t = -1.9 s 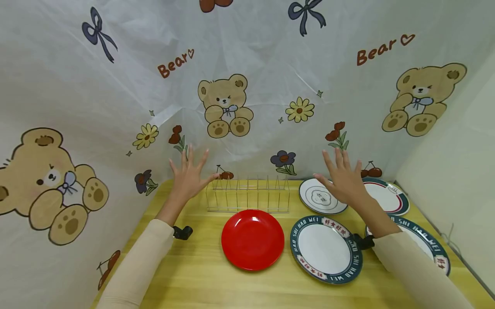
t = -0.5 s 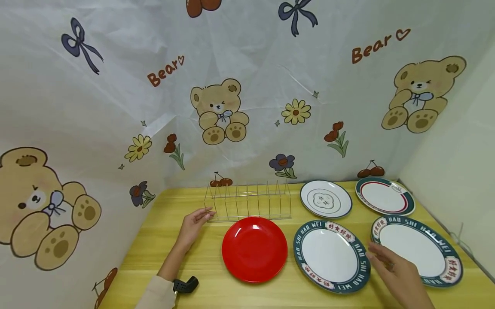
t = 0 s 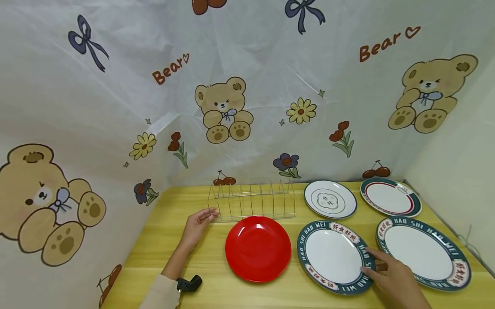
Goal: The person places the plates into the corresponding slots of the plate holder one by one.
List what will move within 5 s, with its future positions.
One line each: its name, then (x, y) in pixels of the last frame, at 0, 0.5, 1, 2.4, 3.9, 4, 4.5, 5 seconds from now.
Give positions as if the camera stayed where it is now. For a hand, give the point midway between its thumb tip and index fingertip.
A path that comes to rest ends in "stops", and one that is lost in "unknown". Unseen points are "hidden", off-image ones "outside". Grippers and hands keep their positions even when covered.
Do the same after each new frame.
round plate with green lettered rim: (336, 257) (336, 257) (337, 258) (340, 252) (285, 203) (280, 202) (260, 190) (240, 186)
right hand: (366, 263) (365, 261) (369, 260) (372, 240) (311, 193) (305, 190) (280, 180) (254, 176)

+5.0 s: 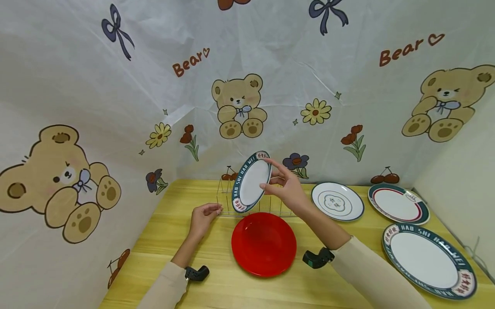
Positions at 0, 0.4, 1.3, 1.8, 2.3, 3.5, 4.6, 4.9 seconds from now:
round plate with green lettered rim: (251, 182) (243, 181) (236, 176) (234, 182) stops
right hand: (266, 173) (254, 171) (242, 164) (232, 169) (232, 173) (273, 216) (294, 241) (292, 244)

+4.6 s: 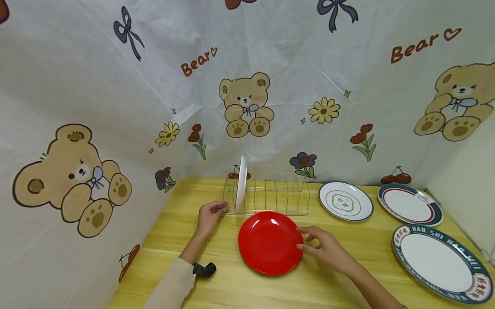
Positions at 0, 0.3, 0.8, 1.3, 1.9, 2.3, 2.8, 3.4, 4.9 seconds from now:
red plate: (271, 243) (271, 244) (271, 244) (271, 244) (274, 246) (273, 246) (274, 243) (275, 243) (284, 203)
right hand: (300, 240) (299, 244) (295, 242) (295, 240) (295, 241) (295, 237) (295, 234) (296, 228) (306, 190)

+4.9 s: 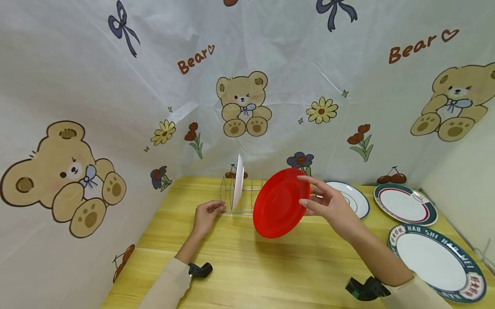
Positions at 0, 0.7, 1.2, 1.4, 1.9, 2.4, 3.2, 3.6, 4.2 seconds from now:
red plate: (282, 203) (268, 184) (258, 182) (255, 181) (251, 179) (248, 186) stops
right hand: (304, 190) (283, 172) (268, 170) (264, 170) (256, 167) (252, 170) (250, 165) (250, 165) (261, 174)

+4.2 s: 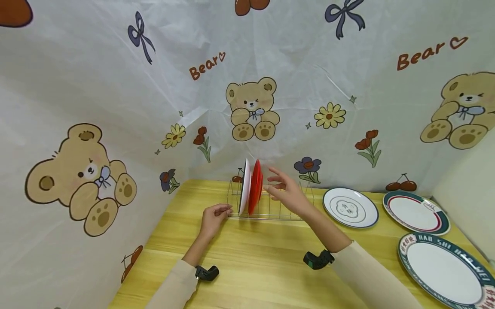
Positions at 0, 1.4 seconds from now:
right hand: (269, 177) (376, 225)

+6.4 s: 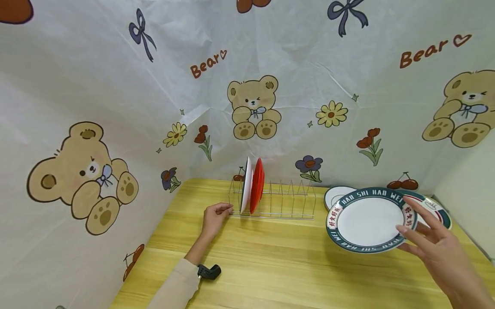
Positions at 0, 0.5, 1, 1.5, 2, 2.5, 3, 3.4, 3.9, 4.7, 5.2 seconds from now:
oval plate with green lettered rim: (371, 220) (355, 211) (338, 200) (315, 189) (292, 184) (278, 184) (270, 180) (268, 187) stops
right hand: (407, 213) (389, 205) (365, 197) (337, 184) (309, 178) (288, 178) (273, 175) (267, 178) (269, 177) (297, 186) (335, 185)

